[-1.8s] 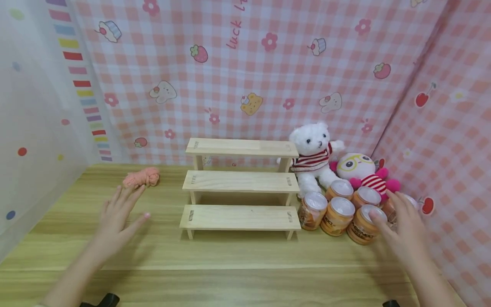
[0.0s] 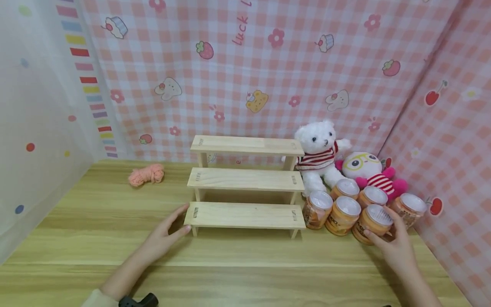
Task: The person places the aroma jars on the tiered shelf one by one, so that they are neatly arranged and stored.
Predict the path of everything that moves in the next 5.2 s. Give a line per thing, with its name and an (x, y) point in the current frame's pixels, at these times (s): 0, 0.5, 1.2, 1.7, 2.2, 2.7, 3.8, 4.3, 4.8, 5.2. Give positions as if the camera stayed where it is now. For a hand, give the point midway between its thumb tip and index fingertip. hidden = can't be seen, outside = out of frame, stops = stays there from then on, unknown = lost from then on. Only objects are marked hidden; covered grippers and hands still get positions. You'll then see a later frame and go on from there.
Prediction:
orange aroma jar: (372, 224) (372, 225) (382, 220) (380, 214) (354, 200) (318, 192) (255, 163) (240, 141) (235, 129) (232, 127)
right hand: (368, 215) (369, 216) (378, 210) (375, 204) (348, 193) (315, 183) (253, 155) (238, 133) (233, 122) (230, 119)

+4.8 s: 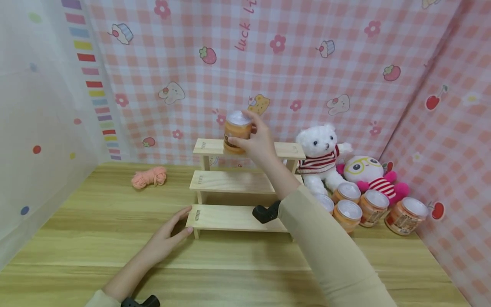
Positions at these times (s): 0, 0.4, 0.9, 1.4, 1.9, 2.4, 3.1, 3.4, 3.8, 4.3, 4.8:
right hand: (235, 125) (232, 122) (230, 123) (238, 126) (256, 147) (283, 175) (327, 200) (342, 204) (346, 206) (344, 211) (342, 213)

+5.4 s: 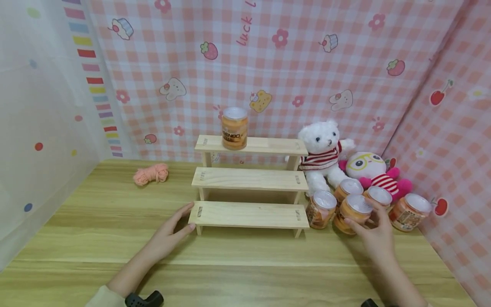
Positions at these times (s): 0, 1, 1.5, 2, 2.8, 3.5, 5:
orange aroma jar: (352, 214) (355, 198) (328, 183) (302, 165) (279, 134) (274, 130) (273, 131)
right hand: (350, 206) (352, 193) (327, 176) (302, 157) (278, 128) (273, 121) (291, 150)

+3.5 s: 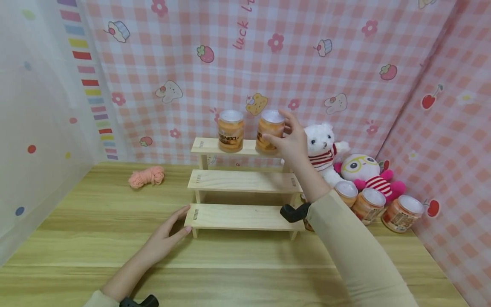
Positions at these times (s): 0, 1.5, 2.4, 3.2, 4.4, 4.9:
orange aroma jar: (308, 224) (308, 224) (308, 224) (316, 212) (319, 211) (329, 205)
right hand: (268, 124) (287, 153) (318, 188) (316, 201) (320, 201) (328, 195)

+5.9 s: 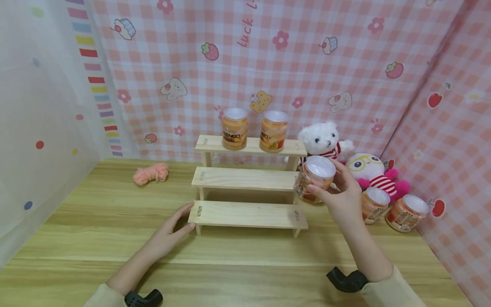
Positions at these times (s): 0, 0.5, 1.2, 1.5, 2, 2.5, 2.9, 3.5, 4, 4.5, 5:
orange aroma jar: (315, 179) (277, 170) (244, 163) (238, 162) (234, 164) stops
right hand: (313, 171) (276, 162) (243, 154) (237, 155) (233, 155) (234, 155) (240, 163) (273, 178) (309, 184) (353, 187) (387, 186)

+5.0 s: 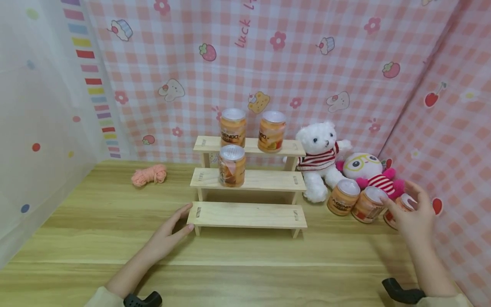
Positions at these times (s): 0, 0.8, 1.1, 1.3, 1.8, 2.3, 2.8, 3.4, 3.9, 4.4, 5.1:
orange aroma jar: (400, 211) (400, 211) (405, 213) (405, 213) (405, 213) (405, 214) (410, 205) (414, 197) (393, 188) (353, 181) (306, 175)
right hand: (385, 186) (407, 198) (405, 200) (405, 201) (404, 202) (404, 204) (407, 196) (409, 188) (387, 181) (350, 174) (305, 166)

